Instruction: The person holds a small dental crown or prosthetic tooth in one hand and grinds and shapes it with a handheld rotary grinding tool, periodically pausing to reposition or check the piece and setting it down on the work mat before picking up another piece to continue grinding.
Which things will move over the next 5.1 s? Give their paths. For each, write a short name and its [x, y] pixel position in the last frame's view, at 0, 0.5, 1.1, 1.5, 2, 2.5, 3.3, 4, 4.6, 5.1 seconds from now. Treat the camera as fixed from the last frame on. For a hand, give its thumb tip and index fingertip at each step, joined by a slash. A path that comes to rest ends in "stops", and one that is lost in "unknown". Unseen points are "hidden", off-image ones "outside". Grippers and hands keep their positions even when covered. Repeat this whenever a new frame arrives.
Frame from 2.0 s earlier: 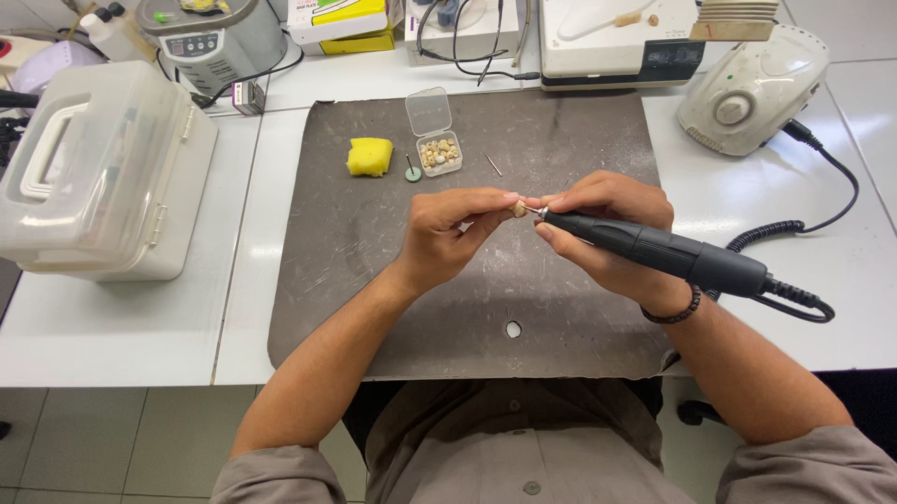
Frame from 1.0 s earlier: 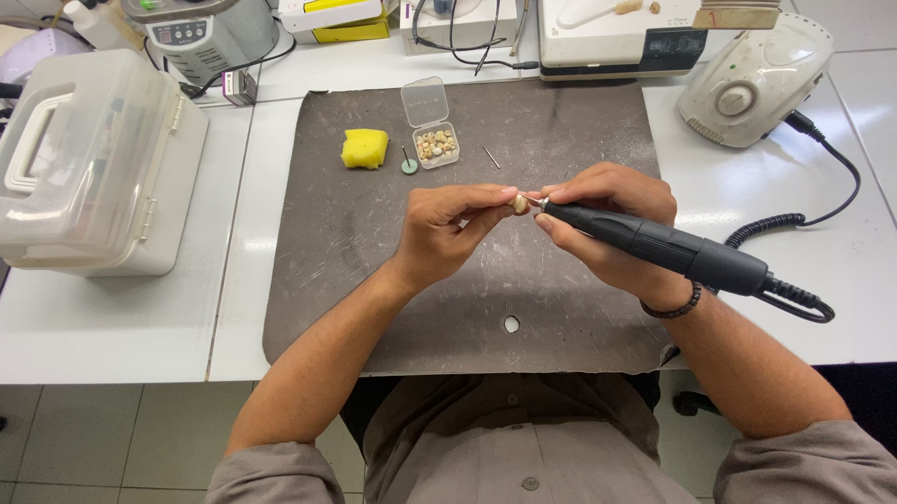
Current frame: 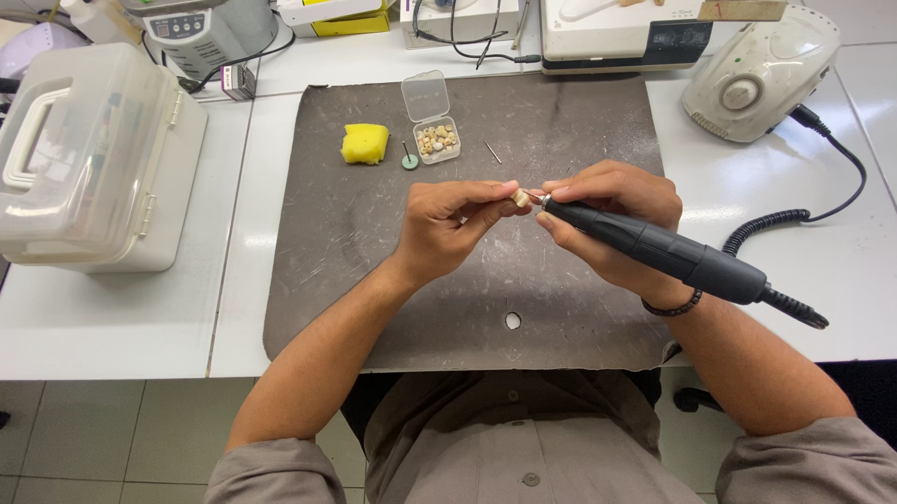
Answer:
right hand: [543, 218]/[558, 196] [541, 224]/[552, 202] [540, 223]/[552, 201] [537, 226]/[550, 203] [540, 225]/[556, 203] [542, 225]/[553, 205] [540, 231]/[550, 207] [540, 229]/[552, 205] [539, 236]/[548, 210] [545, 221]/[560, 202]

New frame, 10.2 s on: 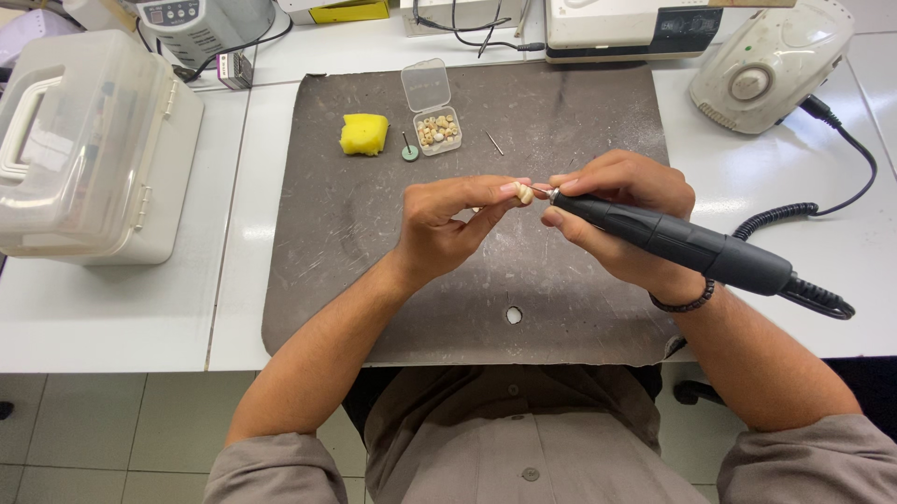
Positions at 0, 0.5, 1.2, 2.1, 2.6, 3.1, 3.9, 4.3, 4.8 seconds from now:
black handheld rotary grinding tool: [671, 238] [666, 242] [712, 190] [624, 223] [616, 231] [685, 183] [669, 198] [664, 235] [657, 235]
left hand: [513, 203]/[521, 188] [511, 203]/[519, 188] [511, 204]/[517, 190] [513, 206]/[513, 199] [524, 215]/[527, 194] [509, 196]/[518, 176] [503, 187]/[517, 167] [507, 199]/[523, 176] [505, 199]/[518, 173]
right hand: [549, 216]/[568, 190] [548, 217]/[563, 194] [599, 176]/[595, 175] [539, 197]/[549, 163] [533, 203]/[541, 167] [564, 190]/[566, 167] [554, 203]/[552, 184] [543, 210]/[557, 191] [539, 207]/[551, 187]

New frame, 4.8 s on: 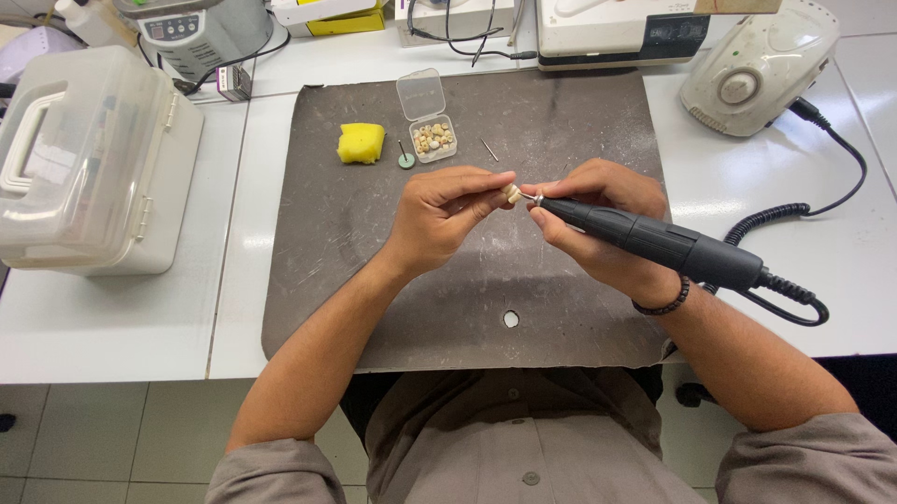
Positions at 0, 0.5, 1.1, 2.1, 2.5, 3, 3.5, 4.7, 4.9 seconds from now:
black handheld rotary grinding tool: [650, 238] [648, 238] [701, 176] [648, 237] [646, 240] [645, 241] [645, 242] [620, 224] [612, 223]
left hand: [501, 204]/[513, 179] [502, 205]/[514, 180] [503, 202]/[515, 178] [499, 203]/[511, 180] [498, 202]/[510, 179] [499, 202]/[510, 179] [497, 203]/[508, 181] [510, 213]/[512, 200] [504, 215]/[501, 204]
right hand: [534, 212]/[545, 192] [534, 211]/[546, 192] [613, 151]/[603, 153] [536, 213]/[546, 191] [532, 215]/[541, 192] [534, 215]/[543, 191] [532, 218]/[541, 193] [532, 193]/[541, 163] [535, 191]/[526, 173]

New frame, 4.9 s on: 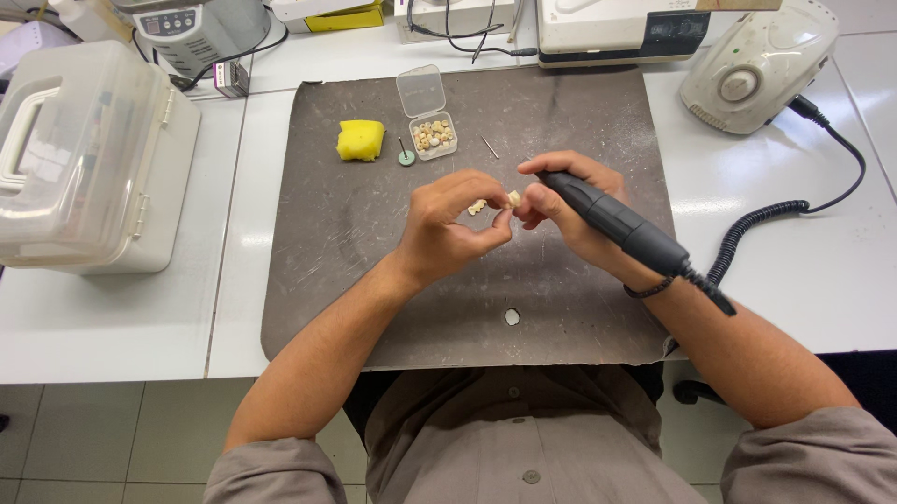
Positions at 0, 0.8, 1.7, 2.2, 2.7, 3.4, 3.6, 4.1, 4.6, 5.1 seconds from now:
black handheld rotary grinding tool: [612, 220] [621, 152] [528, 181] [451, 158] [523, 181] [535, 161] [529, 170] [503, 172] [507, 160] [509, 187]
small ivory dental crown: [514, 197] [492, 182] [497, 216] stops
left hand: [504, 212]/[501, 201] [489, 195]/[494, 182] [522, 236]/[514, 165] [458, 161]/[463, 143] [579, 191]/[557, 220] [529, 161]/[554, 125] [550, 180]/[554, 183] [545, 160]/[535, 189] [541, 146]/[546, 154] [556, 175]/[544, 214]
right hand: [535, 188]/[526, 170] [644, 116]/[595, 160] [574, 146]/[563, 148] [498, 217]/[522, 171] [524, 250]/[546, 255] [541, 210]/[558, 220] [521, 229]/[547, 240] [507, 214]/[518, 211] [516, 194]/[529, 193] [518, 255]/[550, 248]

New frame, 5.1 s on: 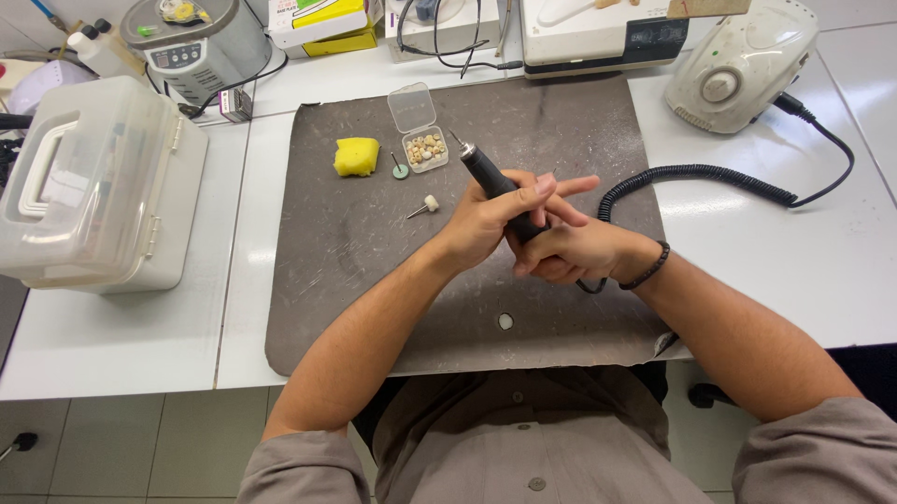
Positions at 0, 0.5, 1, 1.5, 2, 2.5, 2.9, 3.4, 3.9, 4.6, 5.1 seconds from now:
black handheld rotary grinding tool: [502, 195] [500, 197] [506, 208] [507, 208] [509, 211] [507, 216] [508, 205] [524, 187] [518, 150] [510, 145] [517, 141]
left hand: [544, 182]/[536, 220] [538, 197]/[549, 198] [547, 194]/[543, 226] [545, 188]/[551, 214] [555, 211]/[546, 236] [557, 227]/[542, 252] [552, 198]/[539, 229] [549, 182]/[535, 156] [489, 129]/[504, 113] [496, 142]/[464, 70] [508, 165]/[494, 89]
right hand: [515, 261]/[546, 253] [509, 264]/[535, 253] [508, 238]/[507, 210] [509, 230]/[512, 213] [502, 257]/[505, 236] [522, 280]/[531, 275] [512, 255]/[515, 238] [515, 190]/[538, 192] [510, 200]/[515, 183] [539, 156]/[500, 179] [565, 137]/[517, 176]

